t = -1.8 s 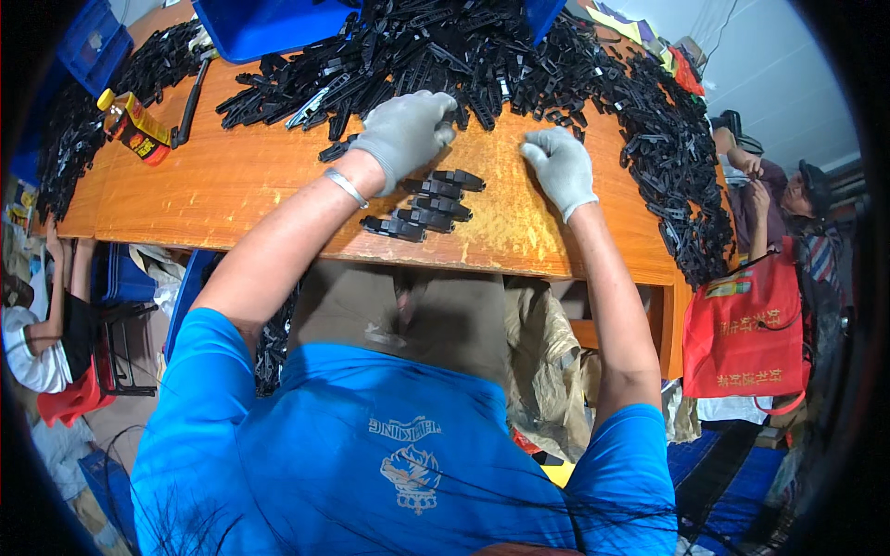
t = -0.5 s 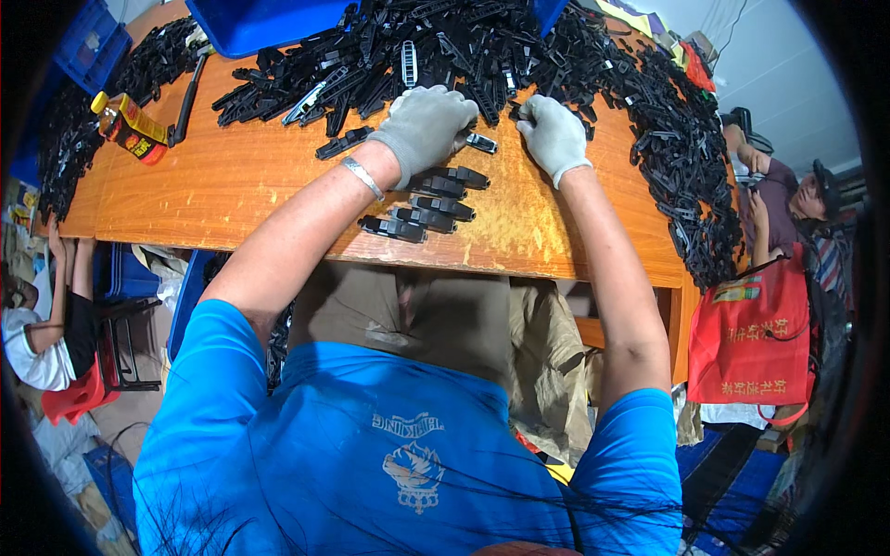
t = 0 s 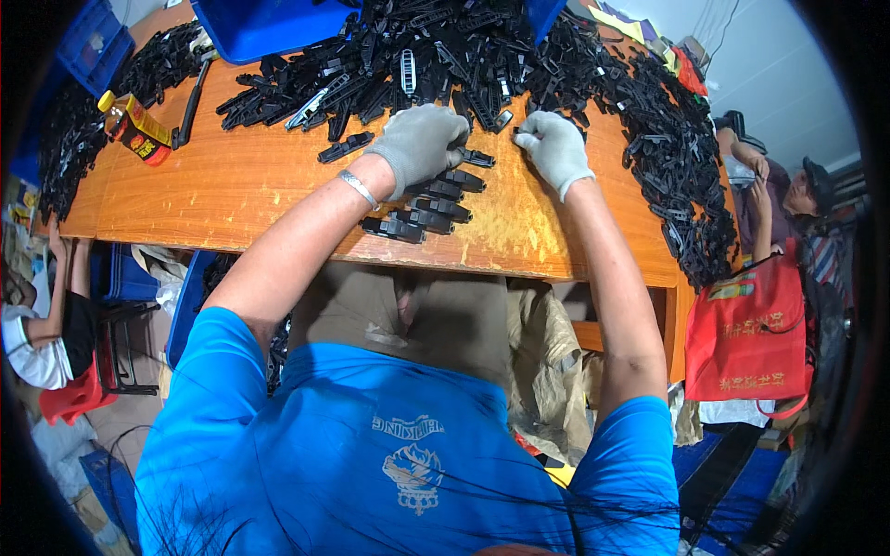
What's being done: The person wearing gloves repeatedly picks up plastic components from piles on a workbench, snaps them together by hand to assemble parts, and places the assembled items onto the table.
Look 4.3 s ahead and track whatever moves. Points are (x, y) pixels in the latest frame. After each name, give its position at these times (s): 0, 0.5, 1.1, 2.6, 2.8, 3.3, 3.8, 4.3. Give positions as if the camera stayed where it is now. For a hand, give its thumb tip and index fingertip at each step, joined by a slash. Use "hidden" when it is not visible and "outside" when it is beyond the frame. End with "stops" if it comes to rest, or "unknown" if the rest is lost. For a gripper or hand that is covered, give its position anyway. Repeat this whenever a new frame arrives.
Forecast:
black plastic clip: hidden hidden hidden hidden hidden (480, 130) (471, 142) (468, 144)
left hand: (455, 154)/(452, 144) (458, 152)/(455, 143) (458, 154)/(454, 144) (461, 161)/(456, 149) (459, 144)/(460, 135) (464, 134)/(462, 126) (456, 141)/(455, 127) (457, 143)/(451, 136)
right hand: (520, 140)/(525, 135) (507, 169)/(507, 160) (502, 166)/(504, 155) (477, 164)/(480, 155) (499, 152)/(498, 141) (499, 141)/(501, 128) (494, 149)/(496, 135) (476, 150)/(476, 137)

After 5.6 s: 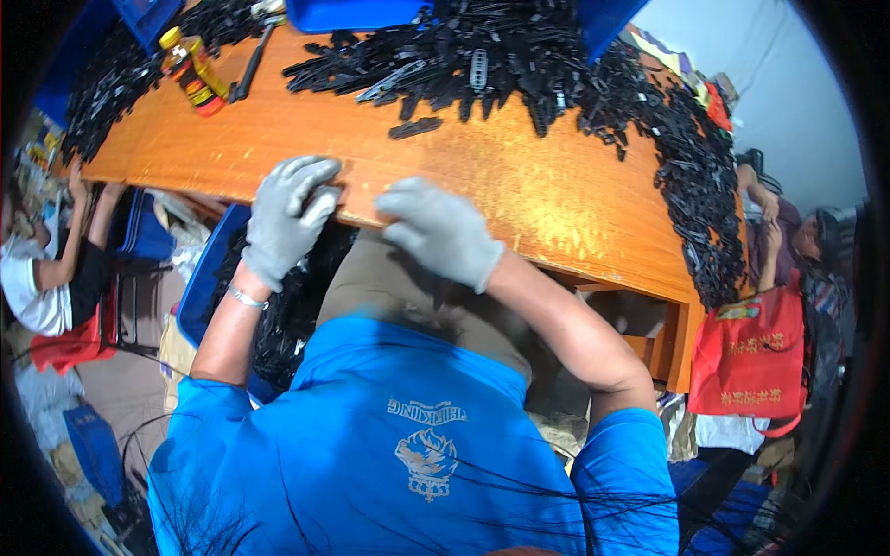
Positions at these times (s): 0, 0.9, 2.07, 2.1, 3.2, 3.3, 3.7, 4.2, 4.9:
black plastic clip: (414, 128) (446, 136) (467, 175) (466, 171) (450, 173) (449, 174) (448, 196) stops
black plastic clip: hidden hidden (421, 116) (421, 116) (421, 116) (421, 116) (423, 127) (455, 164) (448, 157)
small black buckle: hidden hidden (507, 164) (502, 161) (458, 174) (455, 176) hidden hidden hidden
small black buckle: hidden hidden hidden hidden hidden hidden hidden (491, 175) (455, 160)
left hand: (328, 195)/(331, 170) (419, 149)/(438, 137) (453, 179)/(453, 163) (451, 177)/(451, 162) (441, 182)/(436, 172) (441, 184)/(436, 173) (413, 126)/(429, 115) (442, 164)/(442, 152) (441, 171)/(434, 161)
right hand: (391, 232)/(379, 209) (595, 145)/(580, 122) (506, 175)/(508, 159) (502, 175)/(504, 157) (458, 184)/(461, 177) (459, 187)/(461, 179) (519, 152)/(513, 145) (491, 181)/(495, 169) (460, 171)/(460, 162)

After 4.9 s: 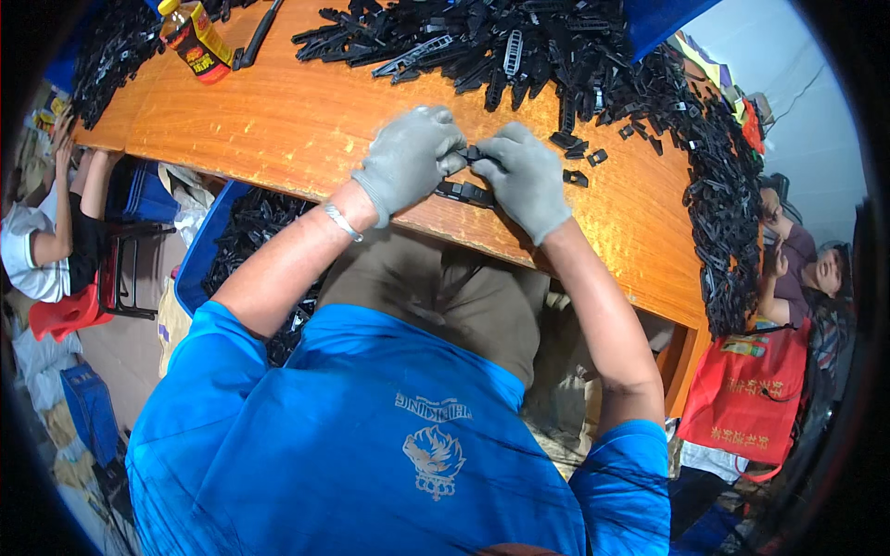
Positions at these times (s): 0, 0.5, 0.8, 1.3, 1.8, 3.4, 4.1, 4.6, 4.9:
black plastic clip: (469, 153) (472, 185) stops
black plastic clip: hidden hidden hidden (495, 135) (480, 124) (483, 172) stops
black plastic clip: hidden hidden hidden hidden hidden (469, 98) (478, 136) (478, 137) (483, 148)
small black buckle: hidden (557, 139) (561, 131) (524, 166) (523, 168) hidden hidden hidden hidden
small black buckle: hidden hidden hidden hidden hidden (568, 185) (519, 148) (493, 136) hidden
left hand: (460, 164)/(453, 152) (478, 110)/(498, 99) (491, 100)/(498, 97) (496, 124)/(502, 116) (481, 108)/(477, 108) (458, 102)/(463, 87) (459, 135)/(458, 120) (467, 144)/(459, 132) (461, 142)/(461, 131)
right hand: (480, 165)/(481, 155) (561, 150)/(556, 135) (565, 135)/(561, 131) (527, 170)/(526, 160) (521, 176)/(524, 166) (570, 193)/(569, 177) (519, 158)/(517, 145) (494, 146)/(494, 135) (499, 156)/(498, 144)

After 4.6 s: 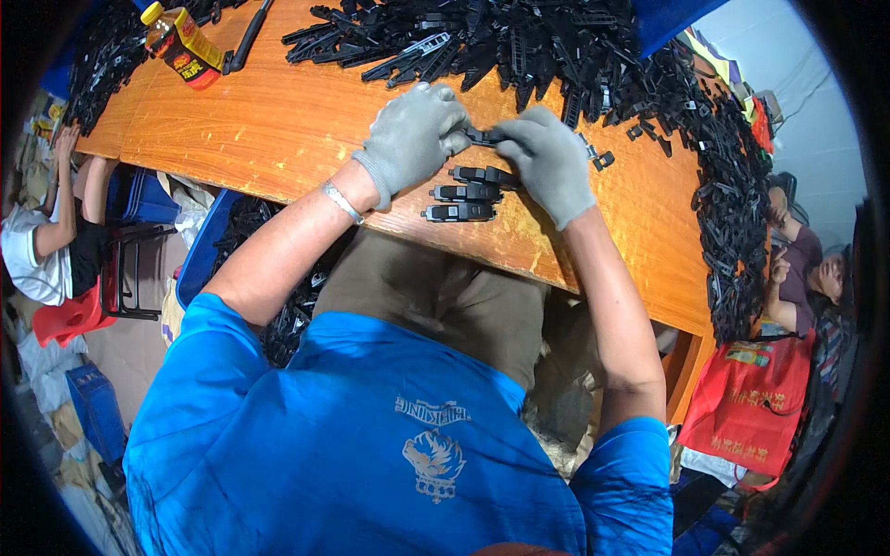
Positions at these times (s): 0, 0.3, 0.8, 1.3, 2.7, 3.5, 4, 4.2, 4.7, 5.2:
black plastic clip: (478, 136) (483, 149) (490, 158) (490, 158) hidden hidden hidden hidden hidden hidden
black plastic clip: hidden hidden hidden (496, 130) (524, 161) hidden hidden hidden hidden hidden
black plastic clip: hidden hidden hidden (524, 114) (524, 114) (524, 114) (525, 112) (525, 112) (469, 142) (475, 155)
small black buckle: hidden hidden hidden hidden hidden hidden (561, 172) (548, 179) (526, 161) (500, 151)
left hand: (466, 145)/(458, 132) (460, 143)/(460, 131) (476, 81)/(461, 74) (472, 136)/(468, 125) (512, 224)/(533, 141) (346, 192)/(351, 172) (528, 132)/(526, 124) (517, 123)/(525, 107) (461, 138)/(451, 124) (469, 162)/(456, 149)
right hand: (495, 147)/(495, 135) (500, 157)/(498, 144) (587, 162)/(581, 153) (542, 159)/(547, 139) (584, 161)/(583, 151) (577, 139)/(572, 132) (549, 175)/(551, 163) (549, 186)/(553, 174) (523, 171)/(527, 160) (500, 162)/(502, 150)

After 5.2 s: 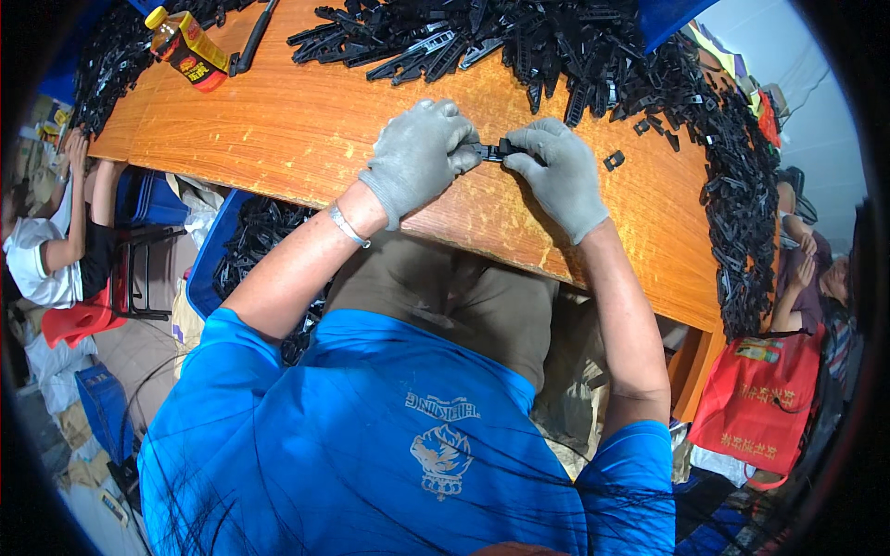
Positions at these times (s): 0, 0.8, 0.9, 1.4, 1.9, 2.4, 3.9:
black plastic clip: (483, 152) (487, 143) (479, 139) (421, 194) stops
black plastic clip: hidden hidden hidden hidden (485, 109) (480, 130) (462, 163)
small black buckle: hidden hidden hidden hidden (561, 153) (543, 154) hidden
left hand: (476, 159)/(464, 146) (471, 146)/(464, 139) (469, 144)/(463, 137) (429, 87)/(428, 47) (463, 107)/(462, 97) (459, 133)/(458, 120) (434, 101)/(440, 82)
right hand: (508, 159)/(510, 147) (503, 153)/(504, 139) (482, 150)/(483, 139) (601, 155)/(603, 131) (562, 161)/(559, 145) (556, 166)/(545, 148) (648, 135)/(636, 117)

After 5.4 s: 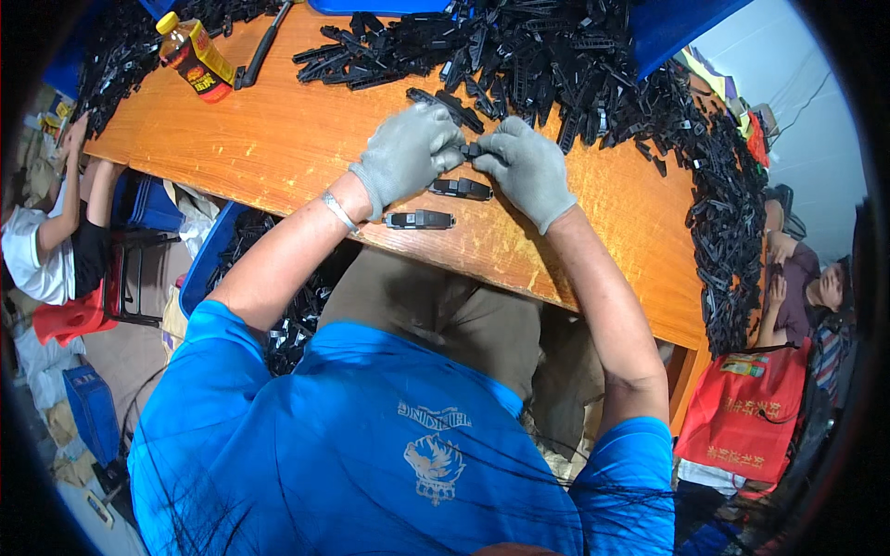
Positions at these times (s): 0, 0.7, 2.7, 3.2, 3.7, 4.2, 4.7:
black plastic clip: (469, 149) (471, 181) stops
black plastic clip: hidden (437, 110) (492, 148) (486, 145) (486, 168) stops
black plastic clip: hidden hidden hidden hidden (474, 110) (460, 102) (482, 128)
small black buckle: hidden hidden (539, 172) (497, 146) hidden hidden hidden
left hand: (457, 158)/(455, 142) (432, 118)/(423, 105) (466, 147)/(467, 134) (469, 149)/(466, 137) (469, 120)/(468, 102) (463, 125)/(446, 113) (459, 135)/(461, 118)
right hand: (477, 163)/(481, 150) (640, 156)/(642, 142) (536, 182)/(540, 171) (498, 157)/(499, 149) (595, 158)/(599, 151) (586, 154)/(605, 154) (579, 167)/(589, 170)

